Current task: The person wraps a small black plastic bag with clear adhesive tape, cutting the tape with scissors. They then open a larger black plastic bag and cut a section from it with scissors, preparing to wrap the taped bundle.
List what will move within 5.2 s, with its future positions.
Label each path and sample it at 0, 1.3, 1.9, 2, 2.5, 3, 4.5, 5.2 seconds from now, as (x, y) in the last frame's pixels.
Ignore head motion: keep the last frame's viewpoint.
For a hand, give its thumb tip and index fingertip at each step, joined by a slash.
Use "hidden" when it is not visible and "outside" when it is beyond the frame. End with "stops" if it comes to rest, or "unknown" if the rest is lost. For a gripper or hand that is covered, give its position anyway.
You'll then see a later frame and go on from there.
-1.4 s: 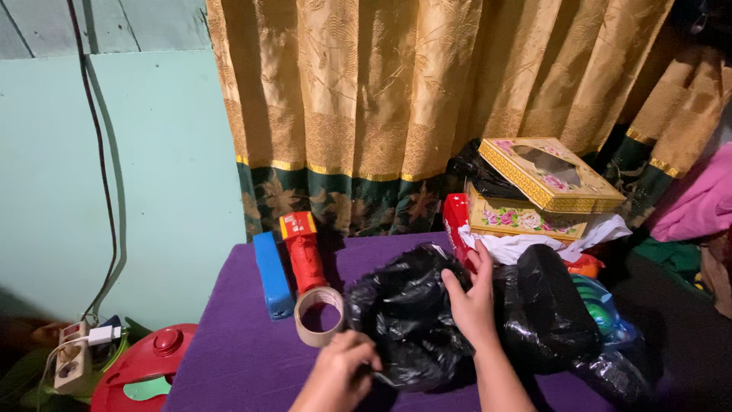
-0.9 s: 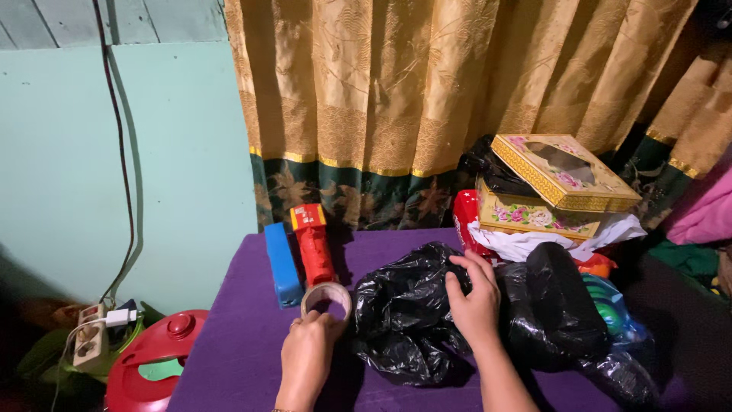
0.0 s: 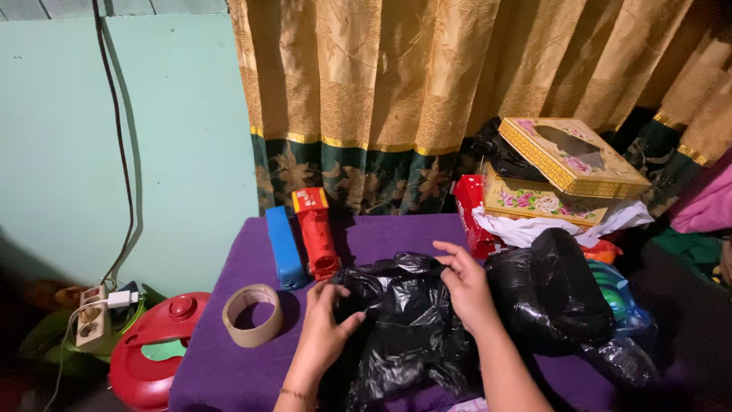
black plastic bag: (398, 330) (381, 323) (395, 336) (393, 337) (384, 332) (358, 336) (377, 337) (380, 341)
left hand: (360, 313)/(343, 291) (298, 349)/(285, 340) (377, 346)/(353, 305) (373, 351)/(348, 308) (381, 322)/(364, 302) (385, 317)/(394, 310) (342, 299)/(352, 286) (360, 350)/(343, 308)
right hand: (442, 274)/(435, 247) (437, 285)/(441, 262) (437, 289)/(436, 264) (441, 285)/(441, 262) (431, 293)/(424, 266) (401, 315)/(399, 291) (414, 313)/(406, 296) (422, 299)/(430, 277)

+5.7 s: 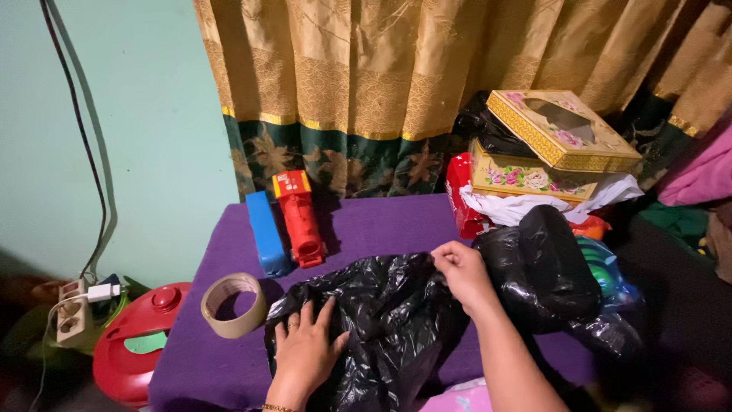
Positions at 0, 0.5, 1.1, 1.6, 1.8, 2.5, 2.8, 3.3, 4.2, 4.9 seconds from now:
black plastic bag: (368, 328) (361, 331) (365, 322) (363, 339) (364, 337) (354, 329) (362, 330) (362, 332) (363, 322) (352, 311)
left hand: (346, 336)/(329, 295) (396, 288)/(372, 251) (345, 256)/(344, 250) (392, 275)/(391, 271) (381, 268)/(376, 272) (356, 256)/(355, 261) (358, 262)/(361, 249) (359, 270)/(350, 264) (344, 264)/(344, 231) (340, 251)/(297, 214)
right hand: (434, 256)/(431, 257) (413, 264)/(412, 263) (426, 247)/(423, 247) (405, 265)/(402, 265) (412, 259)/(407, 258) (444, 238)/(448, 226) (447, 244)/(447, 226) (444, 238)/(450, 231) (443, 241)/(457, 231) (434, 284)/(437, 273)

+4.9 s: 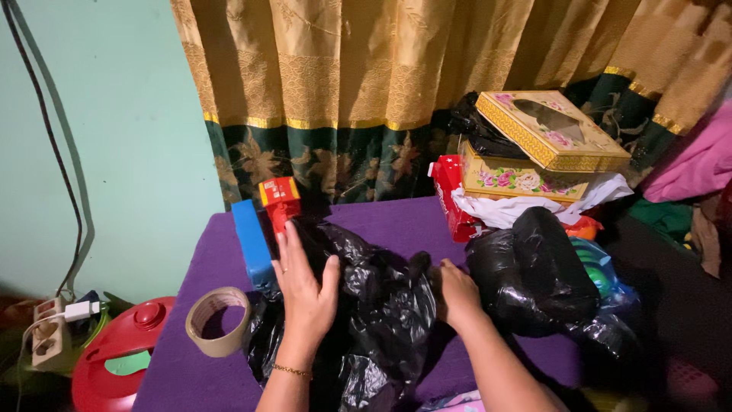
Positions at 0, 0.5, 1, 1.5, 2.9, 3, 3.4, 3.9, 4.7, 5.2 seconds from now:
black plastic bag: (349, 323) (333, 324) (335, 320) (336, 323) (325, 319) (324, 320) (324, 319) (326, 319) (337, 322) (339, 321)
black-handled scissors: hidden hidden (431, 277) (434, 257) (408, 296) (404, 292) (401, 289) (397, 293) (398, 291) (416, 273)
left hand: (334, 260)/(288, 223) (398, 292)/(396, 268) (389, 289)/(386, 287) (407, 307)/(393, 295) (370, 268)/(377, 272) (372, 269)/(379, 274) (372, 269)/(381, 276) (374, 272)/(380, 277) (385, 278)/(394, 276) (387, 278)/(393, 270)
right hand: (431, 289)/(434, 277) (443, 296)/(443, 290) (435, 294)/(447, 286) (433, 279)/(439, 254) (420, 302)/(403, 332) (417, 298)/(398, 328) (410, 296)/(395, 321) (402, 302)/(391, 324) (404, 303)/(392, 318) (415, 288)/(404, 291)

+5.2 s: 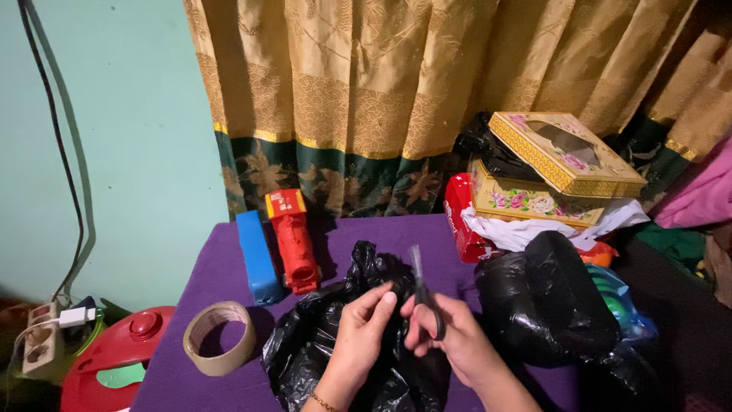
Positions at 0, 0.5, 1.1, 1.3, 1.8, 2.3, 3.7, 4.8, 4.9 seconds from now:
black plastic bag: (341, 340) (362, 330) (379, 343) (380, 344) (370, 332) (351, 346) (363, 358) stops
black-handled scissors: (422, 294) (406, 313) (421, 276) (413, 273) (470, 256) (447, 280) (414, 318) stops
left hand: (392, 297)/(398, 289) (380, 338)/(361, 293) (398, 383)/(383, 321) (408, 392)/(396, 321) (369, 357)/(345, 285) (413, 313)/(398, 288) (392, 310)/(392, 308) stops
right hand: (421, 310)/(409, 311) (392, 325)/(402, 286) (402, 285)/(422, 279) (395, 280)/(411, 269) (442, 262)/(455, 251) (417, 293)/(425, 274) (423, 348)/(411, 349) (413, 345)/(409, 345) (411, 345)/(408, 344)

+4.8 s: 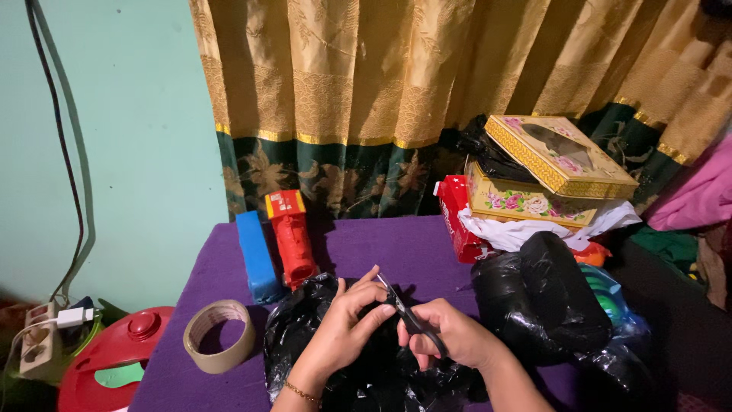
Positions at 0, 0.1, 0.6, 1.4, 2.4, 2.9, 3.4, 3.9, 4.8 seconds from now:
black plastic bag: (364, 357) (364, 357) (378, 336) (383, 338) (391, 351) (397, 366) (418, 322) (400, 324) (408, 342)
black-handled scissors: (408, 314) (408, 313) (430, 284) (449, 266) hidden hidden hidden hidden hidden
left hand: (391, 312)/(391, 310) (390, 312)/(392, 310) (367, 296)/(360, 271) (315, 317)/(314, 292) (341, 297)/(337, 277) (345, 278)/(348, 263) (336, 321)/(329, 304) (306, 227)/(309, 221) (353, 289)/(356, 304)
right hand: (411, 343)/(407, 344) (410, 344)/(407, 343) (413, 297)/(426, 264) (439, 290)/(447, 282) (407, 279)/(400, 261) (410, 281)/(402, 261) (473, 196)/(474, 196) (472, 213)/(471, 207) (436, 256)/(446, 227)

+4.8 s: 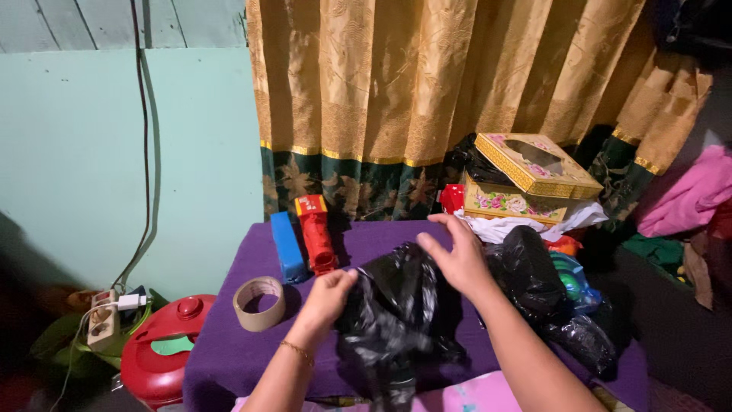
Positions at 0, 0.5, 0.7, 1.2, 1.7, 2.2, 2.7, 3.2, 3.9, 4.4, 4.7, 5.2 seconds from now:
black plastic bag: (398, 315) (394, 316) (396, 317) (403, 314) (379, 303) (408, 290) (403, 267) (400, 311) (385, 288) (390, 307) (396, 308) (408, 297)
left hand: (356, 273)/(358, 287) (326, 264)/(342, 272) (352, 294)/(356, 277) (365, 280)/(375, 285) (349, 267)/(365, 271) (383, 298)/(370, 256) (396, 362)/(388, 340) (392, 245)/(389, 234) (310, 222)/(323, 224) (331, 234)/(343, 235) (345, 234)/(348, 238) (385, 301)/(366, 240)
right hand: (420, 242)/(430, 221) (426, 267)/(413, 258) (431, 249)/(415, 242) (433, 237)/(421, 223) (410, 277)/(404, 263) (427, 242)/(425, 245) (463, 218)/(454, 219) (442, 228)/(433, 232) (424, 257)/(423, 234) (378, 270)/(386, 254) (389, 259)/(396, 255) (423, 235)/(427, 236)

